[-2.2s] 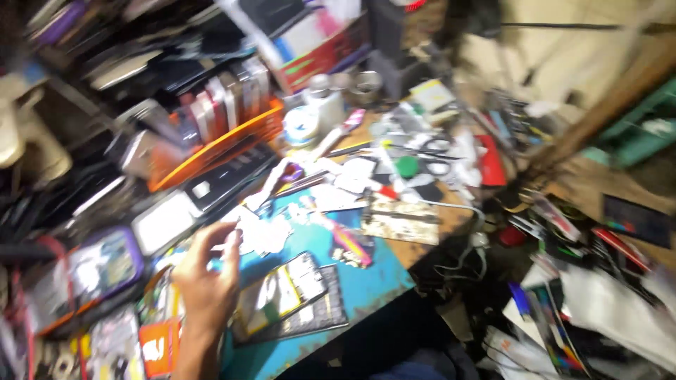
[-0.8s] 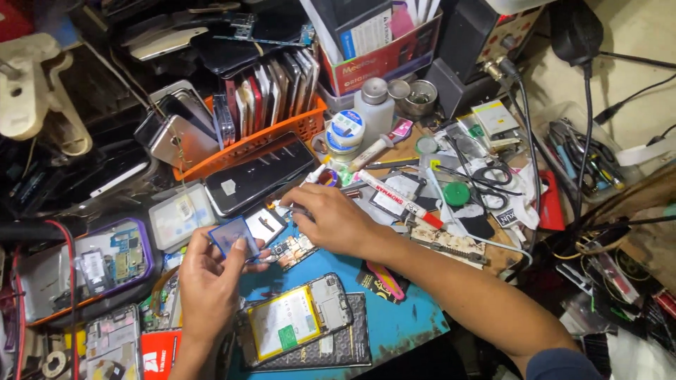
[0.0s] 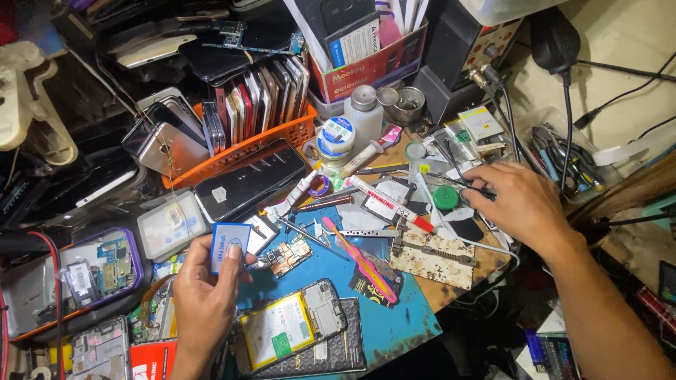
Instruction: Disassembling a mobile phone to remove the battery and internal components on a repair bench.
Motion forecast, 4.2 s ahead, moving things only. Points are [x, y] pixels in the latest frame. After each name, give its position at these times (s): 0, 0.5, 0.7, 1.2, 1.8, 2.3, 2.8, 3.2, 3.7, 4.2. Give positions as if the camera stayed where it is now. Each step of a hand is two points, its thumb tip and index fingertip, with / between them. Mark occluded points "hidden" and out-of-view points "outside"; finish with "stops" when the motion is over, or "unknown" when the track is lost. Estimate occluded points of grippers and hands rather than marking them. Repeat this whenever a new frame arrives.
small blue spare-part packet: [230, 247] [232, 245] [235, 245] [242, 239] [248, 245] [252, 253] [269, 266] [276, 270] [231, 240] [230, 235]
black-handled scissors: [463, 184] [461, 184] [462, 186] [445, 200] [268, 268] [284, 265] [288, 285] [286, 278] [410, 196] [358, 207]
left hand: [236, 248]/[238, 242] [239, 249]/[240, 242] [242, 254]/[240, 238] [244, 254]/[252, 239] [242, 255]/[254, 252] [253, 260]/[260, 262] [268, 271]/[276, 277] [276, 277]/[283, 282] [239, 252]/[240, 237] [236, 252]/[236, 235]
right hand: [470, 190]/[466, 175] [476, 194]/[464, 169] [487, 194]/[465, 164] [463, 227]/[442, 182] [302, 290]/[287, 253] [321, 288]/[307, 254] [317, 312]/[305, 271] [318, 302]/[310, 267] [429, 210]/[429, 194] [342, 241]/[332, 220]

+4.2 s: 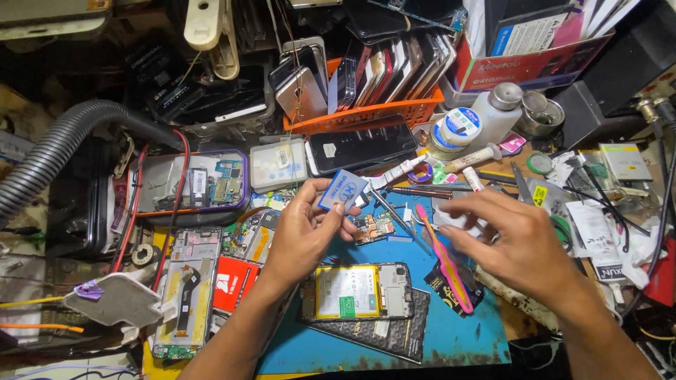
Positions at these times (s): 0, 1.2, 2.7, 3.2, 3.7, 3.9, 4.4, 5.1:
small blue spare-part packet: [342, 191] [357, 209] [355, 211] [349, 213] [348, 214] [346, 214] [335, 207] [346, 202]
left hand: [344, 208]/[346, 193] [368, 228]/[360, 187] [346, 205]/[352, 209] [358, 216]/[355, 201] [360, 220]/[355, 202] [359, 218]/[354, 197] [324, 190]/[346, 232] [340, 205]/[356, 181]
right hand: [449, 234]/[444, 210] [370, 193]/[377, 192] [368, 213]/[370, 200] [369, 210]/[374, 194] [363, 209]/[371, 197] [357, 213]/[359, 202] [355, 240]/[346, 214] [363, 216]/[357, 212]

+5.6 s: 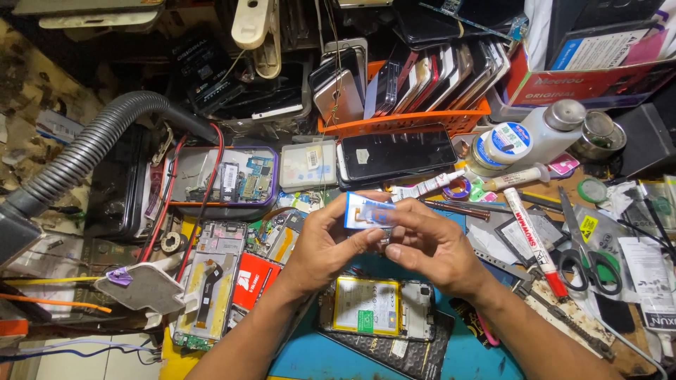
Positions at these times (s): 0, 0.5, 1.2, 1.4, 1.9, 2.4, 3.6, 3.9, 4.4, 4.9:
small blue spare-part packet: [370, 213] [369, 217] [381, 215] [385, 212] [358, 191] [347, 199] [342, 191] [343, 193] [345, 194] [355, 201]
metal tweezers: hidden hidden hidden hidden [428, 232] [427, 229] [392, 216] stops
left hand: [380, 233]/[382, 192] [381, 235]/[389, 204] [377, 226]/[392, 202] [361, 209]/[379, 198] [340, 192]/[350, 188] [330, 193]/[329, 196] [314, 182]/[331, 162] [315, 184]/[334, 162] [318, 186]/[336, 162] [339, 196]/[348, 164]
right hand: [388, 248]/[376, 213] [384, 250]/[375, 223] [394, 237]/[388, 221] [394, 230]/[388, 216] [456, 232]/[457, 227] [447, 225]/[452, 220] [403, 220]/[394, 211] stops

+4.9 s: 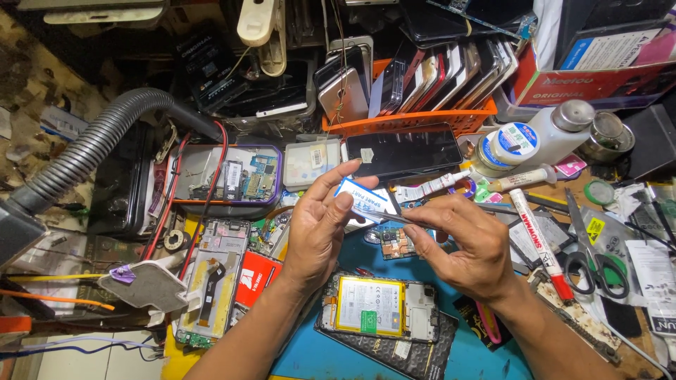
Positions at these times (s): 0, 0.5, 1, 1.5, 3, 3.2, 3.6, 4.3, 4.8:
small blue spare-part packet: [361, 201] [366, 200] [367, 198] [368, 198] [376, 195] [379, 197] [381, 198] [385, 203] [385, 202]
left hand: [345, 195]/[354, 163] [355, 201]/[359, 162] [361, 203]/[361, 163] [363, 203]/[361, 164] [363, 195]/[368, 189] [357, 192]/[370, 189] [357, 191]/[373, 191] [359, 196]/[380, 204] [362, 195]/[380, 203]

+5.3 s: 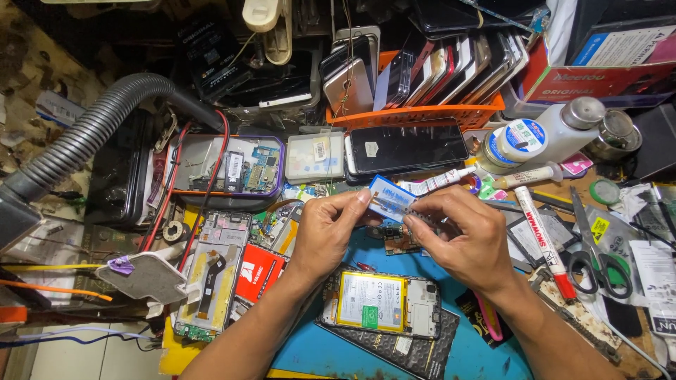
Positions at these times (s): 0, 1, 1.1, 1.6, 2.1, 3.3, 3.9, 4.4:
left hand: [366, 192]/[386, 200] [362, 187]/[377, 194] stops

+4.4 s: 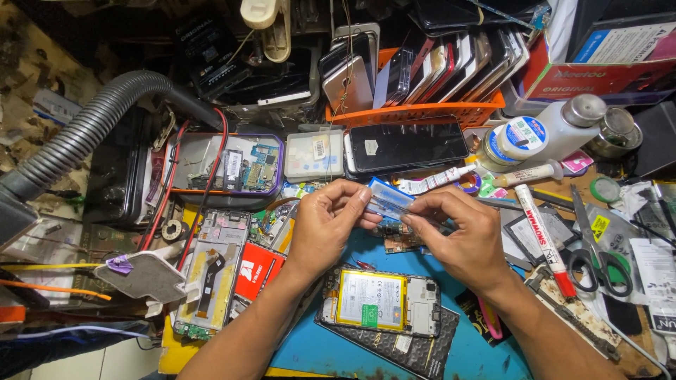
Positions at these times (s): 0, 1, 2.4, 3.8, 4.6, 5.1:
small blue spare-part packet: [390, 199] [358, 172] [378, 198] stops
metal tweezers: [409, 212] [416, 197] [408, 211] [427, 218] stops
tiny flex cable part: hidden [393, 182] [372, 192] [398, 214] [397, 217] [398, 222]
left hand: [366, 192]/[373, 195] [335, 178]/[340, 170] [363, 190]/[370, 189] [392, 224]/[399, 217] [385, 219]/[390, 224] [397, 232]/[400, 234]
right hand: [408, 213]/[411, 207] [418, 207]/[424, 198] [406, 216]/[411, 205] [406, 215]/[401, 207] [406, 214]/[401, 201] [405, 221]/[402, 215]

